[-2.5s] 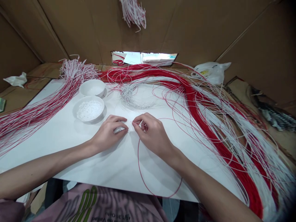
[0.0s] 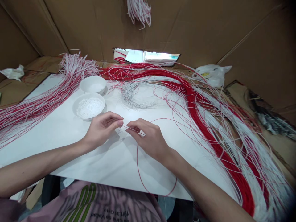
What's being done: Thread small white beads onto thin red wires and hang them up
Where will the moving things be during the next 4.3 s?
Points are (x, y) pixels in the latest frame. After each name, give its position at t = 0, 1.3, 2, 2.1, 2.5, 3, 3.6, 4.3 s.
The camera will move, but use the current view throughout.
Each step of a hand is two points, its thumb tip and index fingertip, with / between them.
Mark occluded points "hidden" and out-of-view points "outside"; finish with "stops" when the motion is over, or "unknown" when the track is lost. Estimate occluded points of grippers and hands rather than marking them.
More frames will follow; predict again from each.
left hand: (124, 122)/(122, 121) (120, 124)/(123, 123) (120, 123)/(122, 121) (120, 123)/(122, 122) (121, 126)/(123, 125) (122, 125)/(121, 122) (123, 130)/(122, 126) (123, 132)/(124, 128)
right hand: (128, 129)/(127, 129) (129, 130)/(130, 131) (128, 129)/(130, 130) (128, 130)/(129, 131) (125, 130)/(124, 131) (132, 127)/(130, 131) (133, 133)/(130, 136) (133, 133)/(129, 137)

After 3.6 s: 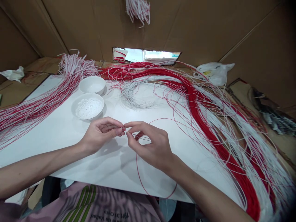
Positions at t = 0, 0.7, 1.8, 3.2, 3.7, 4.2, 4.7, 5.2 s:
left hand: (121, 131)/(121, 127) (122, 133)/(123, 129) (122, 130)/(123, 129) (123, 129)/(125, 125) (123, 128)/(127, 129) (124, 125)/(124, 123) (123, 128)/(126, 125) (123, 129)/(126, 126)
right hand: (132, 134)/(128, 137) (132, 134)/(128, 138) (127, 130)/(126, 130) (135, 123)/(133, 126) (133, 124)/(132, 127) (132, 127)/(129, 128) (132, 131)/(130, 134) (132, 132)/(130, 135)

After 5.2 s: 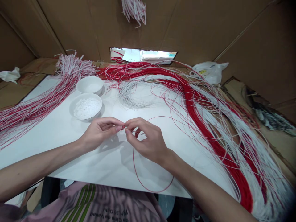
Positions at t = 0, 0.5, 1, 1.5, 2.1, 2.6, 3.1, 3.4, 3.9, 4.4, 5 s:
thin red wire: (136, 173) (136, 173) (136, 173) (136, 173) (135, 173) (135, 173) (132, 163) (132, 170) stops
left hand: (121, 128)/(124, 125) (122, 128)/(124, 127) (120, 128)/(122, 127) (120, 129)/(122, 128) (120, 129)/(122, 129) (119, 128)/(122, 128) (112, 118)/(113, 119) (117, 124)/(119, 125) (112, 123)/(119, 122) (110, 129)/(113, 129) (113, 128)/(114, 131)
right hand: (129, 130)/(128, 133) (128, 129)/(126, 132) (127, 131)/(125, 132) (128, 131)/(124, 132) (128, 132)/(124, 134) (125, 129)/(124, 130) (142, 126)/(134, 125) (124, 129)/(123, 127) (134, 122)/(132, 124) (133, 122)/(131, 125) (130, 125)/(128, 128)

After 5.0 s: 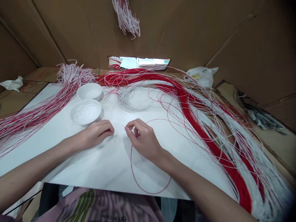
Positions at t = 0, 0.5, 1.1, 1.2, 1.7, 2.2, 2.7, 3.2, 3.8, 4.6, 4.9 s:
left hand: (112, 132)/(113, 135) (118, 137)/(118, 133) stops
right hand: (128, 129)/(127, 131) (124, 139)/(123, 141) (125, 139)/(122, 142) (124, 139)/(122, 143) (125, 139)/(123, 143) (125, 138)/(123, 141) (125, 138)/(123, 141) stops

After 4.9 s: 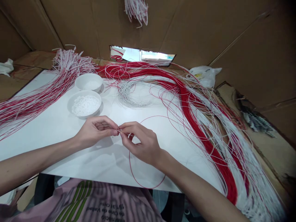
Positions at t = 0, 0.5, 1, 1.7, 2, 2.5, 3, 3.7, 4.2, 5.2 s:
thin red wire: (131, 171) (131, 170) (131, 172) (129, 168) (129, 163) (130, 168) stops
left hand: (118, 133)/(116, 129) (119, 132)/(116, 129) (117, 128)/(118, 129) (114, 120)/(113, 121) (114, 120)/(113, 120) (115, 122)/(117, 120) (116, 124)/(118, 124) (119, 125)/(118, 124) (118, 128)/(118, 126) (118, 129)/(118, 128)
right hand: (124, 134)/(122, 137) (124, 132)/(119, 133) (121, 131)/(120, 131) (131, 127)/(130, 128) (135, 128)/(127, 123) (127, 124)/(126, 126) (126, 124)/(126, 127) (125, 130)/(124, 131) (125, 130)/(124, 133) (126, 131)/(124, 135)

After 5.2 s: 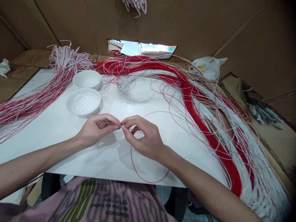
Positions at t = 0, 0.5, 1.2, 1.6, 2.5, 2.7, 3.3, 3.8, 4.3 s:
thin red wire: (133, 166) (134, 166) (132, 162) (132, 160) (133, 160) (132, 159) (132, 161) (131, 162) (132, 164)
left hand: (119, 127)/(119, 126) (119, 127)/(119, 126) (121, 118)/(121, 118) (123, 120)/(124, 119) (128, 130)/(134, 131) (129, 130)/(133, 132) (121, 121)/(125, 118) (120, 122)/(123, 121) (121, 124)/(123, 122)
right hand: (128, 128)/(125, 133) (126, 130)/(123, 133) (136, 120)/(131, 121) (129, 121)/(127, 121) (135, 116)/(133, 118) (135, 117)/(132, 118) (130, 121)/(130, 123) (130, 123)/(126, 124) (130, 123)/(128, 125)

